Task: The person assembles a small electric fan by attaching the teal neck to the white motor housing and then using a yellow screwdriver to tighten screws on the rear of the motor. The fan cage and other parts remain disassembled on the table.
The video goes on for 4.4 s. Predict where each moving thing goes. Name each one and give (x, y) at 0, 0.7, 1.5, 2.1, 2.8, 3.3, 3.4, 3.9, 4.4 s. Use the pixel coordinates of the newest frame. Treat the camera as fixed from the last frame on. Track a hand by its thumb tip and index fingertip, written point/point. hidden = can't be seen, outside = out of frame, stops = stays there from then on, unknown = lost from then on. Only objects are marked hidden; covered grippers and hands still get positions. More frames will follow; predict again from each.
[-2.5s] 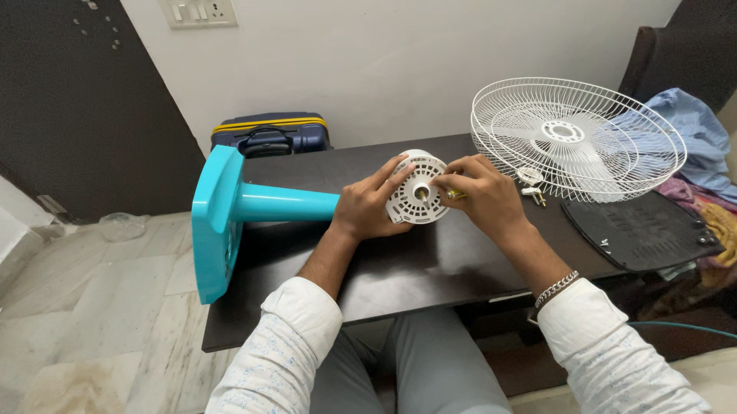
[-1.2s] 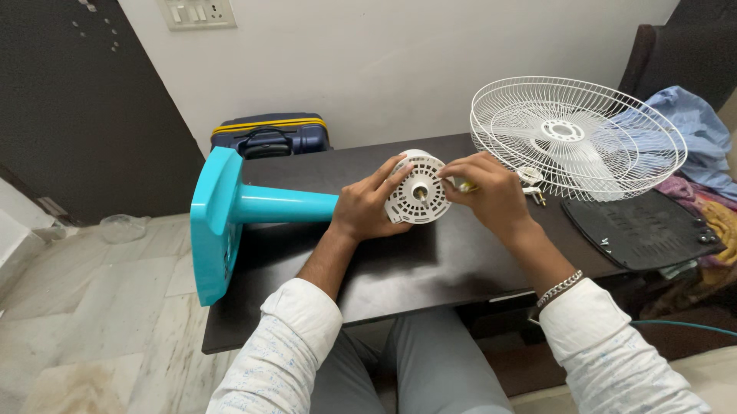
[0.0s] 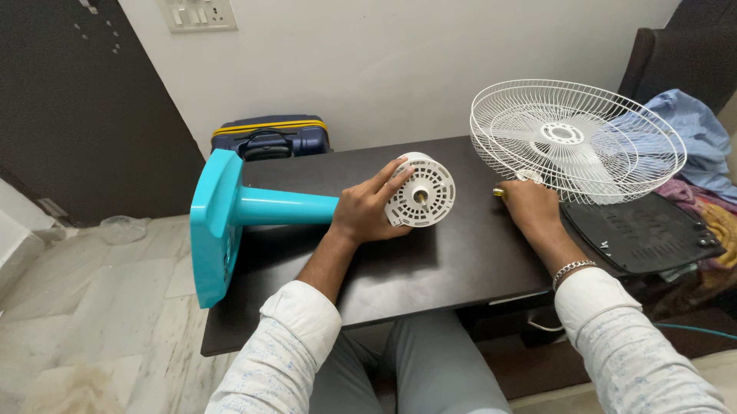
yellow screwdriver: (500, 192) (477, 241) (532, 206) (507, 199) (504, 193) (494, 193) (494, 190) (506, 180) (476, 222)
right hand: (504, 194)/(499, 190) (457, 233)/(454, 232) (525, 205)/(516, 191) (509, 205)/(507, 200) (497, 201)/(493, 187) (502, 198)/(494, 189) (506, 195)/(497, 188) (505, 185)/(498, 170) (461, 217)/(472, 211)

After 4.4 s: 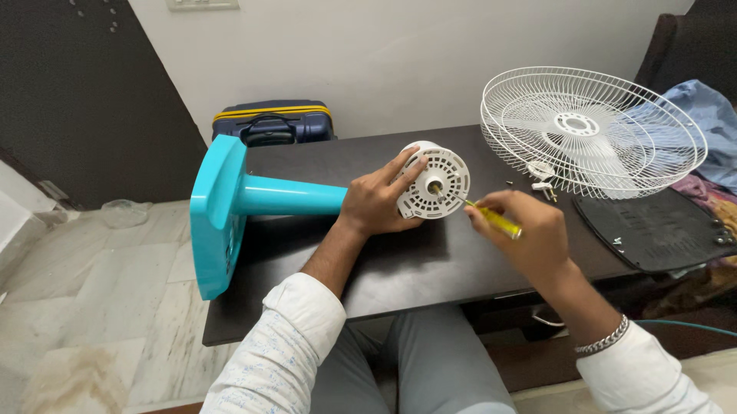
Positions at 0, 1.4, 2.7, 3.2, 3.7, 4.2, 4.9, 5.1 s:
yellow screwdriver: (489, 216) (468, 230) (454, 221) (444, 211) stops
right hand: (473, 210)/(485, 205) (452, 226)/(465, 222) (443, 234)/(452, 211) (440, 227)/(441, 215) (437, 239)/(439, 219) (445, 232)/(440, 222) stops

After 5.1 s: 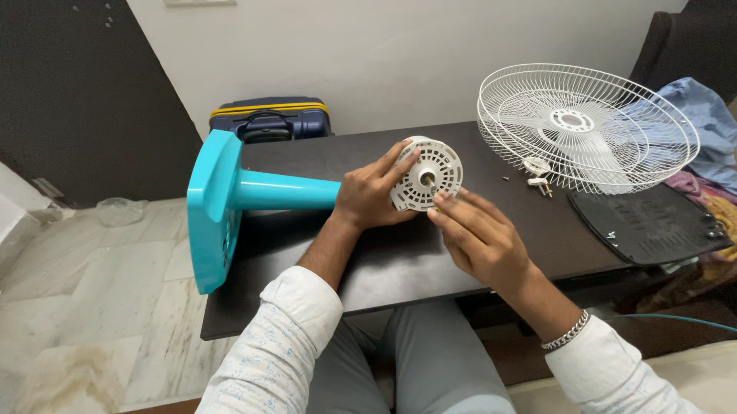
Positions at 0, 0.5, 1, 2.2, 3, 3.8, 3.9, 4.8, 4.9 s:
left hand: (417, 206)/(419, 149) (419, 205)/(421, 150) (415, 208)/(421, 150) (417, 202)/(409, 138) stops
right hand: (439, 226)/(432, 214) (447, 225)/(434, 215) (446, 221)/(439, 212) (447, 211)/(452, 198) (440, 213)/(445, 200) (433, 222)/(434, 215) (435, 220)/(436, 211) (444, 223)/(435, 212) (432, 233)/(432, 222)

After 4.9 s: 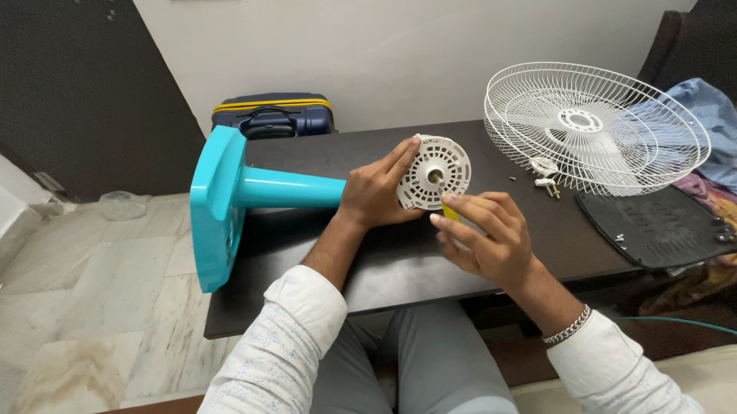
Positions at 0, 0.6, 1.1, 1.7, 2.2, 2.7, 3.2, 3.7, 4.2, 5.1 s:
right hand: (438, 233)/(437, 222) (429, 243)/(432, 232) (449, 247)/(438, 244) (450, 239)/(442, 235) (430, 238)/(430, 232) (434, 242)/(435, 238) (433, 241)/(435, 233) (436, 234)/(436, 224) (434, 231)/(428, 222) (437, 228)/(438, 217)

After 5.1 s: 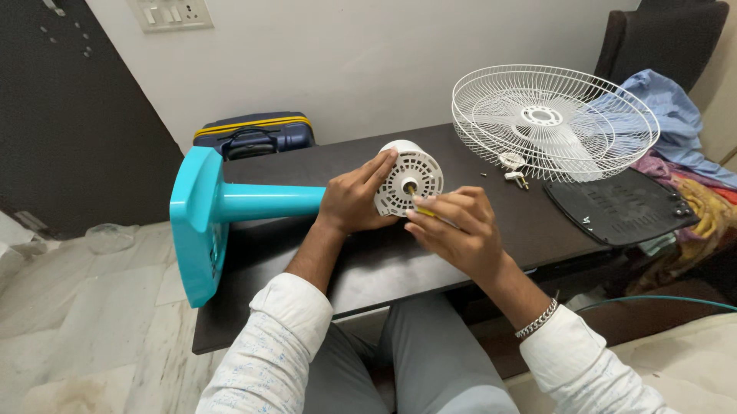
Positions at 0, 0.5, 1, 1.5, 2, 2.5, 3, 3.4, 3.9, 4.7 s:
yellow screwdriver: (425, 210) (418, 213) (416, 209) (441, 214) (463, 217) (483, 221) (481, 221) (483, 226) hidden hidden
right hand: (412, 228)/(410, 217) (414, 231)/(411, 221) (409, 232)/(408, 224) (466, 205)/(461, 202) (413, 210)/(424, 198) (414, 209)/(423, 200) (412, 203)/(423, 199) (415, 209)/(423, 200) (414, 204)/(424, 197) (493, 186)/(497, 179)

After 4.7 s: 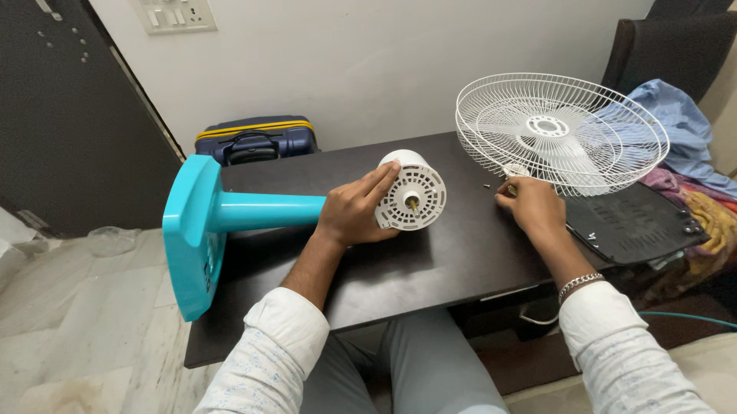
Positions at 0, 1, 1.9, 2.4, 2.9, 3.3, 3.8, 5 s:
yellow screwdriver: hidden (519, 196) (432, 233) (421, 226) (422, 235) (451, 203) (439, 209) (436, 206)
right hand: (497, 198)/(502, 191) (532, 172)/(514, 176) (420, 227)/(431, 225) (407, 226)/(421, 217) (408, 231)/(423, 224) (437, 206)/(443, 192) (429, 213)/(432, 199) (427, 214)/(427, 201)

